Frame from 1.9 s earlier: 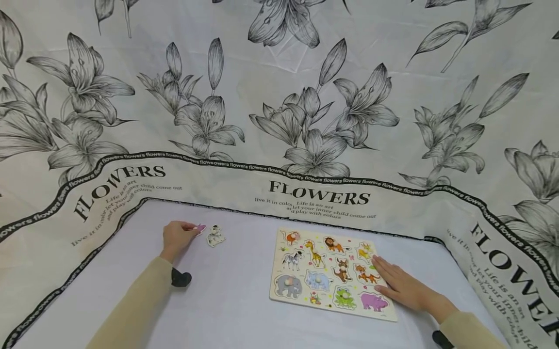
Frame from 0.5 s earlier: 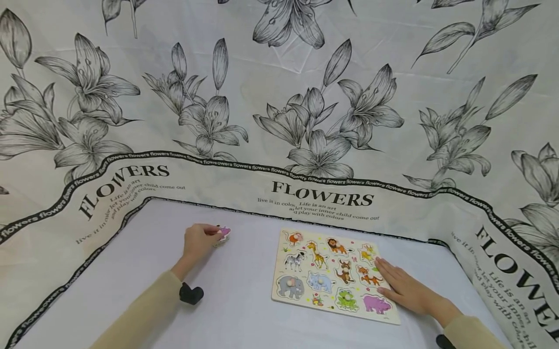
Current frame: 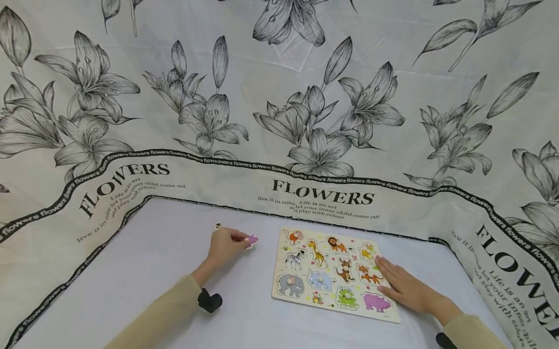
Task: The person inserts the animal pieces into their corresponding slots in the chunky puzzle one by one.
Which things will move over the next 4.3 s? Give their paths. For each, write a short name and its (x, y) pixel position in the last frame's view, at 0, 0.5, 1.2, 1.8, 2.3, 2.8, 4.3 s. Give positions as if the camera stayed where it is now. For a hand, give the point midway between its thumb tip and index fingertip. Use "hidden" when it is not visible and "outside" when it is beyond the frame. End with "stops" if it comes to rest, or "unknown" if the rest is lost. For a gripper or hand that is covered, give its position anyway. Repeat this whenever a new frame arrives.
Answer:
purple hippo puzzle piece: (251, 240) (278, 250) (305, 262) (330, 274) (347, 280) (362, 291) (381, 304)
left hand: (258, 239) (284, 247) (312, 259) (336, 270) (354, 275) (368, 287) (388, 299)

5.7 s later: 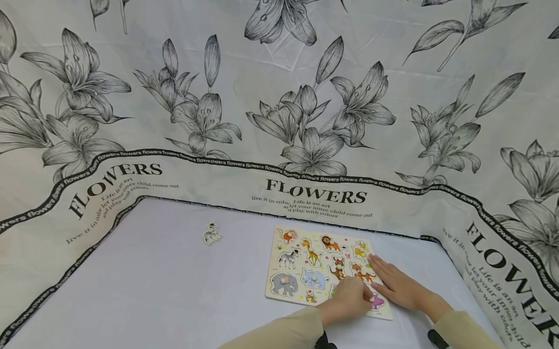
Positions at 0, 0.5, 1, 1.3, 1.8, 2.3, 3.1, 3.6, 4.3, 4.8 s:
left hand: (380, 299) (375, 294) (354, 278) (337, 272) (307, 262) (273, 253) (237, 234) (225, 227) stops

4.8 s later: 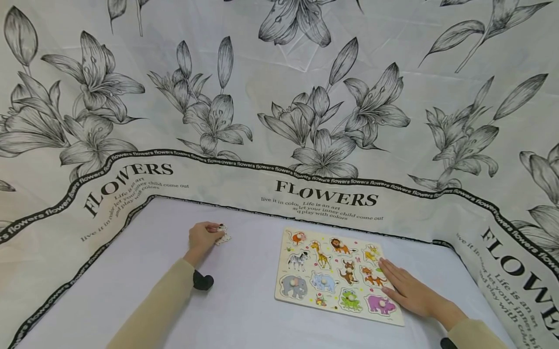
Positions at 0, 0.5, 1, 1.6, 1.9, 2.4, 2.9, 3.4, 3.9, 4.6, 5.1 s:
zebra puzzle piece: (224, 236) (222, 235) (222, 235) (224, 236) (225, 236) (234, 236) (248, 241) (261, 247) (276, 253) (290, 258) (299, 259)
left hand: (230, 229) (230, 230) (231, 230) (231, 229) (232, 229) (242, 230) (257, 235) (270, 240) (283, 246) (298, 250) (305, 253)

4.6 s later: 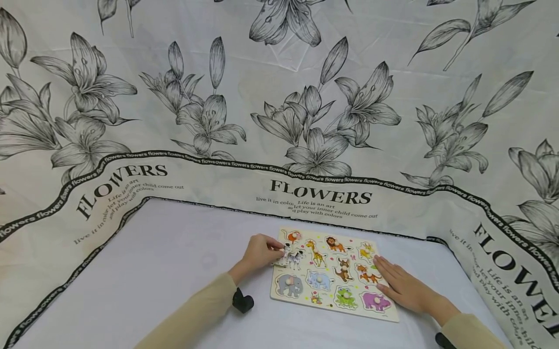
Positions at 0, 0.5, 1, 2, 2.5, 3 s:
zebra puzzle piece: (283, 256) (292, 258) stops
left hand: (293, 249) (300, 252) (303, 254) (306, 255) (306, 256) (300, 258)

